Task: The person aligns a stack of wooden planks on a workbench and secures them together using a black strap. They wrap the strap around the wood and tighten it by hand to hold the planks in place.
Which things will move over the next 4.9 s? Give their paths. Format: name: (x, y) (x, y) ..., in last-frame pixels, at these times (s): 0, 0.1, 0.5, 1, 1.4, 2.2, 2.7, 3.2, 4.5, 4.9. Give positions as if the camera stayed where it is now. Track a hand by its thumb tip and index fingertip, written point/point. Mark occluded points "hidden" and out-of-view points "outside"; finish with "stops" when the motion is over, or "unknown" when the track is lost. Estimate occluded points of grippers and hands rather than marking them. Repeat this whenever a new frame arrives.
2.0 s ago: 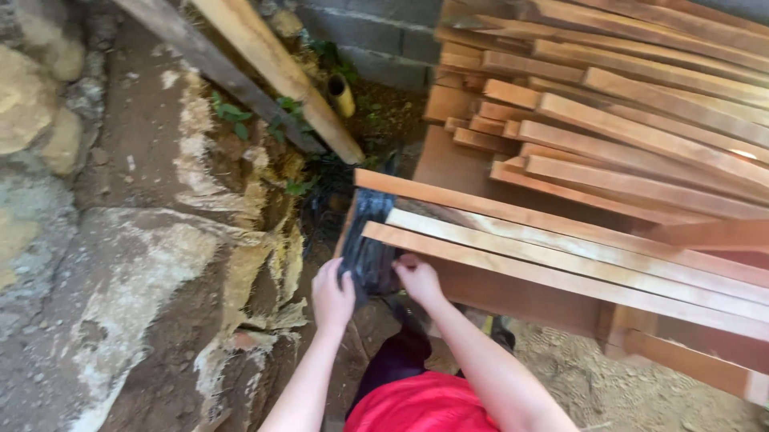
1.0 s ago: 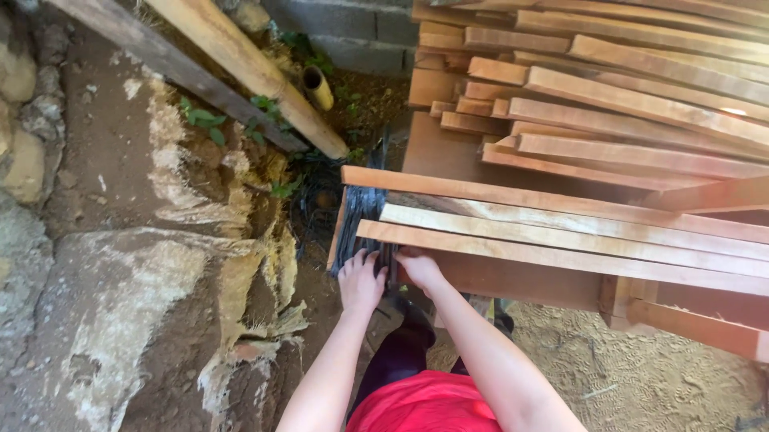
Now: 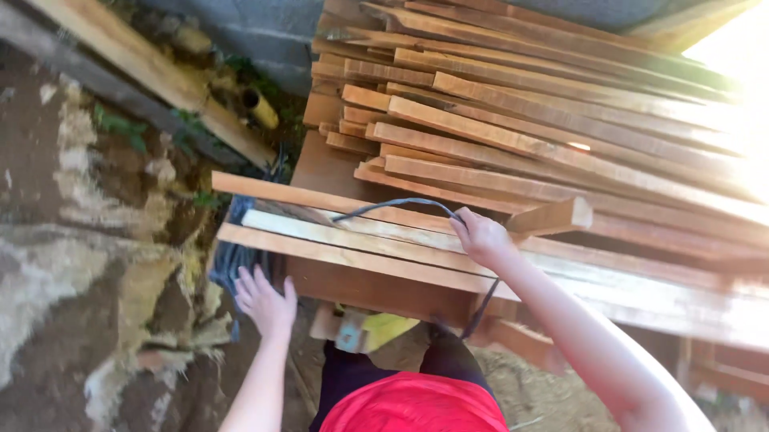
black plastic strap: (458, 218) (461, 219) (462, 219) (475, 242) (472, 236) (474, 242) (455, 246) (461, 217) (474, 208) (477, 213)
left hand: (288, 284)/(254, 270) (318, 286)/(287, 276) (392, 285)/(402, 272) (404, 272)/(415, 257) (407, 273)/(426, 261) (409, 287)/(410, 284) (436, 304)/(431, 300) (387, 276)/(397, 261) (468, 298)/(465, 287) (444, 293)/(441, 284)
right hand: (450, 224)/(454, 224) (455, 219)/(458, 216) (450, 222)/(441, 214) (424, 215)/(432, 225) (432, 207)/(440, 213) (501, 254)/(484, 244) (473, 224)/(469, 218) (457, 219)/(463, 217) (470, 210)/(465, 210) (471, 211)/(467, 210)

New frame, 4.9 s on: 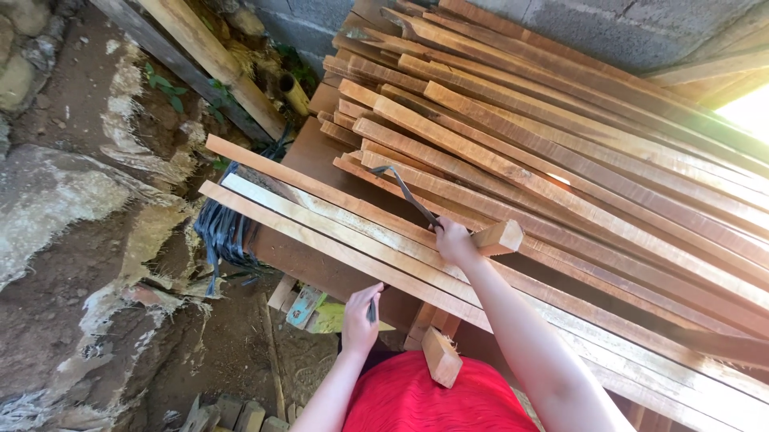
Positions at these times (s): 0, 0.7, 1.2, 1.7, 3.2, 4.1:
black plastic strap: (437, 228) (425, 225) (420, 234) (421, 238) (407, 244) (410, 247)
left hand: (378, 295)/(381, 287) (402, 285)/(406, 279) (436, 220)/(434, 214) (434, 212)/(430, 214) (419, 237)/(416, 236) (420, 237)/(424, 243)
right hand: (437, 226)/(435, 225) (425, 227)/(426, 229) (428, 234)/(424, 222) (428, 228)/(424, 228) (431, 240)/(428, 230) (431, 241)/(425, 226)

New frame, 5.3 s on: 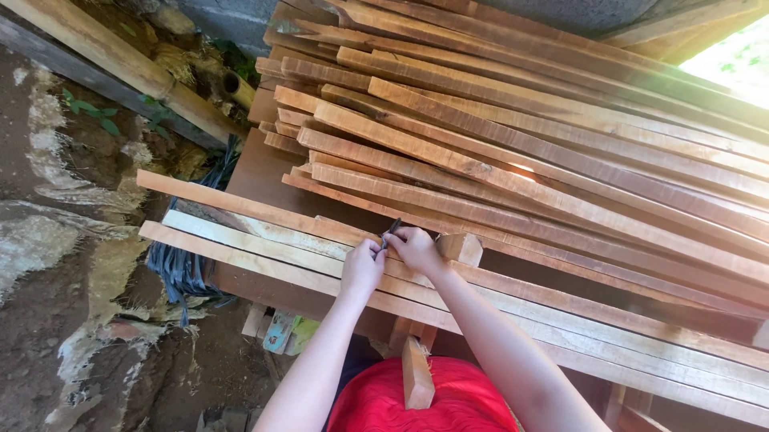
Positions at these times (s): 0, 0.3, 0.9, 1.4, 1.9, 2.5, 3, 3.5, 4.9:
left hand: (386, 251)/(378, 252) (387, 240)/(381, 243) (377, 261)/(378, 273) (377, 266)/(376, 283) (378, 235)/(386, 248) (377, 260)/(382, 282) (384, 265)/(387, 279) (379, 224)/(373, 235) (369, 251)/(380, 258)
right hand: (387, 236)/(391, 240) (387, 231)/(382, 233) (389, 222)/(396, 233) (390, 226)/(390, 240) (382, 224)/(381, 237) (386, 211)/(382, 224) (382, 233)/(379, 241) (384, 222)/(380, 232) (371, 216)/(368, 223)

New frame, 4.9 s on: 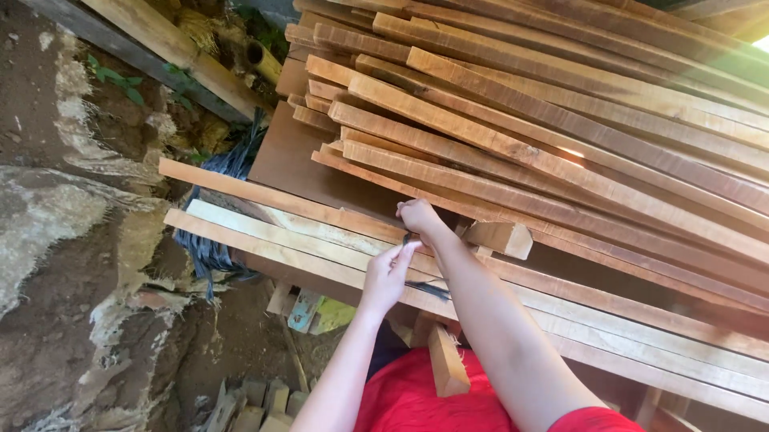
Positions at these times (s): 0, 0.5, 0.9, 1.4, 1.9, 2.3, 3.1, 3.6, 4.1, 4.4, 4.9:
left hand: (406, 250)/(416, 258) (405, 242)/(405, 248) (416, 240)/(409, 251) (421, 239)/(417, 266) (420, 239)/(415, 265) (416, 247)/(412, 264) (396, 282)/(396, 306) (385, 296)/(380, 312) (381, 184)/(375, 185) (407, 170)/(399, 169) (401, 235)/(401, 232)
right hand: (402, 210)/(399, 217) (400, 212)/(398, 220) (410, 217)/(407, 220) (418, 231)/(418, 236) (420, 217)/(416, 234) (412, 219)/(411, 232) (413, 212)/(411, 221) (409, 214)/(409, 229) (402, 214)/(404, 229) (403, 223)/(400, 232) (409, 220)/(405, 230)

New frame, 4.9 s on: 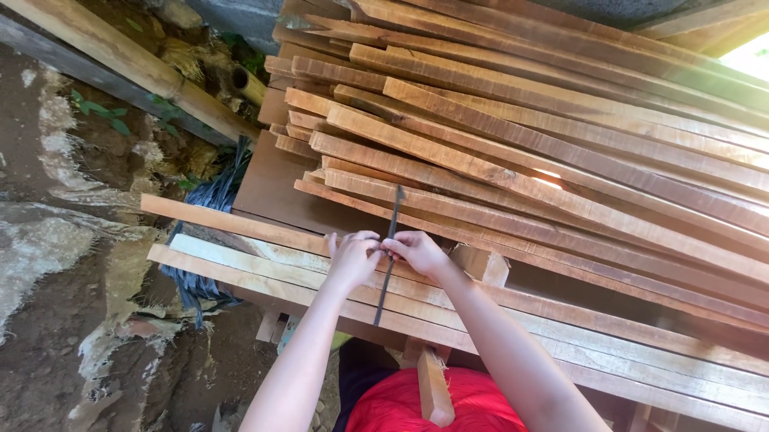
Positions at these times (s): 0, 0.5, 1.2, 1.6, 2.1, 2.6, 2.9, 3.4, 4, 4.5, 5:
left hand: (379, 257)/(379, 253) (388, 250)/(383, 253) (386, 246)/(382, 248) (385, 242)/(387, 247) (388, 238)/(385, 248) (379, 225)/(371, 233) (391, 227)/(381, 235) (391, 248)/(388, 249) (386, 254)/(388, 254) stops
right hand: (387, 241)/(384, 251) (386, 239)/(386, 251) (390, 247)/(387, 243) (387, 257)/(393, 254) (394, 250)/(406, 252) (401, 269)/(409, 273) (386, 241)/(386, 239) (392, 219)/(389, 233) (400, 217)/(392, 227) (396, 245)/(397, 248) (390, 206)/(385, 209)

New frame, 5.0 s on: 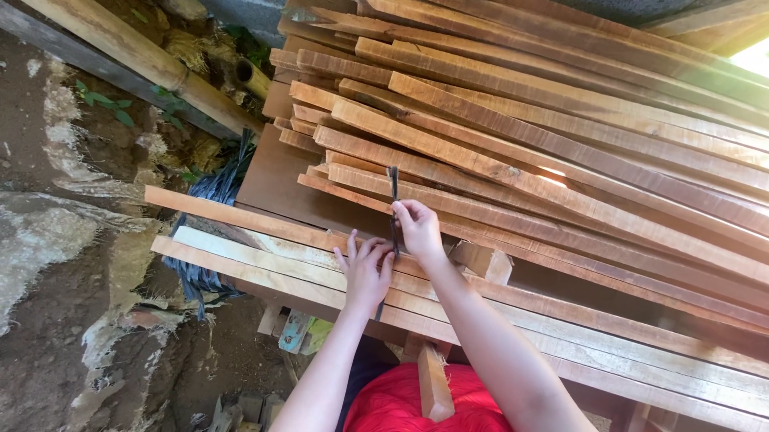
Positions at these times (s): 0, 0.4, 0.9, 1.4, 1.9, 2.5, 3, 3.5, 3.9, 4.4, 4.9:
black plastic strap: (394, 244) (385, 240) (384, 250) (395, 240) (398, 260) (403, 258) (398, 260) (400, 262) (404, 269) (403, 262) (395, 256)
left hand: (390, 255)/(390, 251) (392, 256)/(388, 256) (385, 253)/(386, 250) (392, 229)/(397, 243) (399, 281)/(402, 273) (398, 276)/(398, 279) (401, 286)/(401, 285) (403, 293)/(402, 286) (406, 291)/(404, 286) (405, 285)/(404, 283) (388, 247)/(393, 259)
right hand: (396, 205)/(391, 208) (386, 197)/(382, 187) (392, 244)/(396, 247) (407, 232)/(398, 243) (401, 235)/(398, 245) (396, 237)/(392, 241) (392, 233)/(391, 240) (397, 237)/(393, 238) (392, 251)/(399, 266) (405, 235)/(398, 246) (403, 239)/(398, 247)

